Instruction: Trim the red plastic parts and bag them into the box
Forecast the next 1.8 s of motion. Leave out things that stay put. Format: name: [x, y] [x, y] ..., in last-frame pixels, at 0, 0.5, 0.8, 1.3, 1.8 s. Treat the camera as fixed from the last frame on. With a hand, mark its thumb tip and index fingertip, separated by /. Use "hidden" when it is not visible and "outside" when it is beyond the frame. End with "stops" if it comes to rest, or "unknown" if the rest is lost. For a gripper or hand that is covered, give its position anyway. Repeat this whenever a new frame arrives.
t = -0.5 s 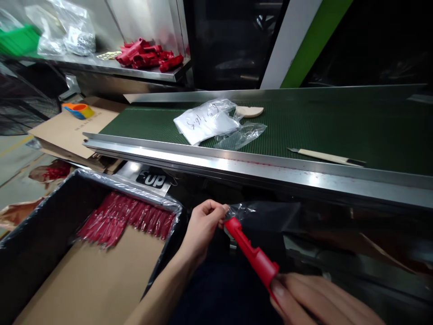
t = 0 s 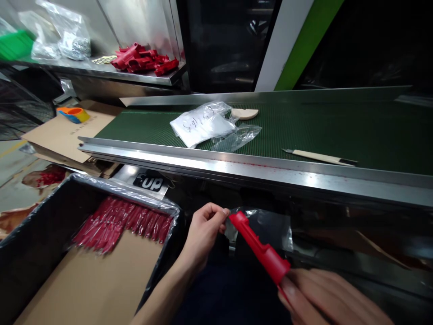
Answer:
red plastic part: hidden hidden [248, 240] [253, 223] hidden
small clear plastic bag: [260, 227] [251, 221] [231, 211] [218, 201] [233, 214]
left hand: [231, 208]/[226, 218] [231, 212]/[227, 221] [233, 218]/[233, 225] [225, 231]/[230, 234] [223, 223]/[225, 228]

